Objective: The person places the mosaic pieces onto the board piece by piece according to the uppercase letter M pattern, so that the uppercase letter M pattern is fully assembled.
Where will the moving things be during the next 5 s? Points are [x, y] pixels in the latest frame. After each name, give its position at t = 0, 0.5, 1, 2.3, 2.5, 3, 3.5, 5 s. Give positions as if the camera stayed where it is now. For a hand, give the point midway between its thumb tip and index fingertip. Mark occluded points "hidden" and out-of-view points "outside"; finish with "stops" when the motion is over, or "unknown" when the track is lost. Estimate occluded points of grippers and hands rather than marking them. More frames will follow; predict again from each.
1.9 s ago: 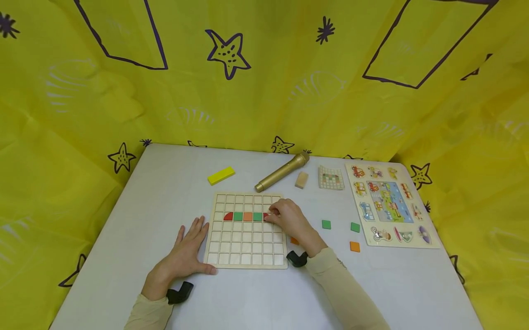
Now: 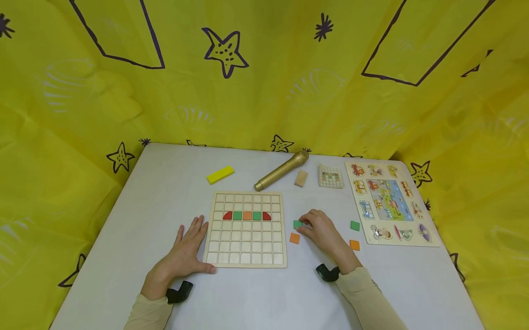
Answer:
green square tile: [298, 224] [296, 221] [285, 217] [244, 223] [236, 225] [228, 225] stops
right hand: [302, 226] [300, 223] [289, 220] [247, 226] [240, 226] [232, 228] [231, 228] [267, 219]

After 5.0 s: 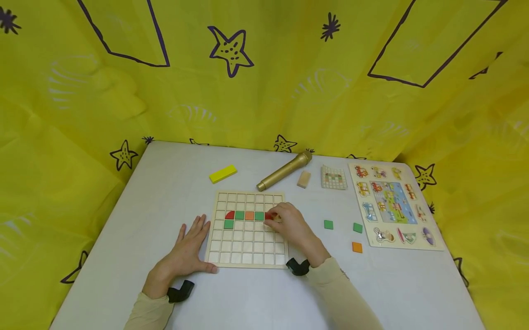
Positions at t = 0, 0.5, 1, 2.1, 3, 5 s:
green square tile: [329, 225] [329, 223] [329, 222] [327, 223] [287, 211] [249, 225]
right hand: [270, 220] [306, 216] [329, 222] [331, 224] [290, 214] [251, 227]

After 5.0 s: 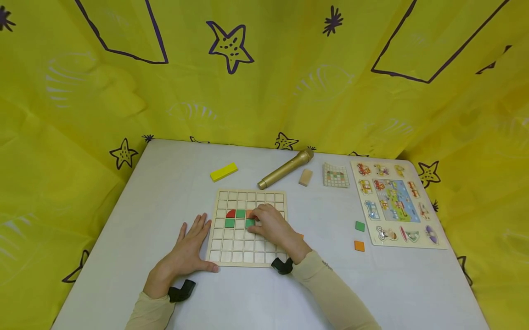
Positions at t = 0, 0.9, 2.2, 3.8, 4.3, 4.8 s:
green square tile: [360, 225] [360, 225] [360, 225] [299, 214] [279, 216] [270, 220]
right hand: [252, 226] [317, 216] [362, 229] [301, 216] [280, 217] [272, 223]

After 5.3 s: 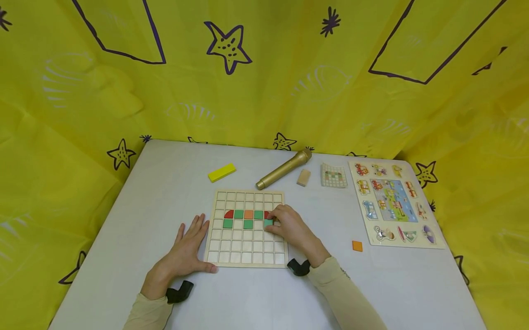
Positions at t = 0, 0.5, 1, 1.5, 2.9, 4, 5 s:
orange square tile: [296, 239] [296, 239] [296, 239] [296, 239] [297, 237] [266, 226] [231, 232]
right hand: [270, 226] [270, 226] [275, 223] [290, 226] [300, 239] [269, 229] [234, 235]

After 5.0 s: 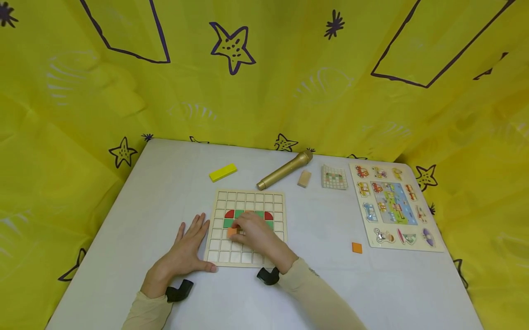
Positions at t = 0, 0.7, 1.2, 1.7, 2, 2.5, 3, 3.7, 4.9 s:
orange square tile: [357, 247] [357, 247] [357, 247] [357, 247] [357, 247] [357, 247] [357, 247] [356, 246] [324, 226]
right hand: [234, 235] [229, 236] [230, 236] [235, 232] [259, 225] [317, 226] [361, 234] [358, 246] [326, 228]

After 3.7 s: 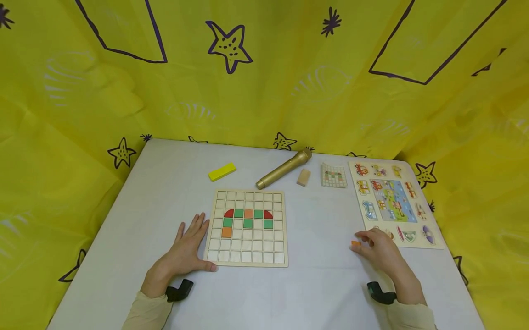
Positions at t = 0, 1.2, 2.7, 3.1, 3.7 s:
orange square tile: [355, 244] [323, 225] [269, 233] [268, 233] hidden
right hand: [358, 244] [325, 227] [270, 236] [269, 237] unknown

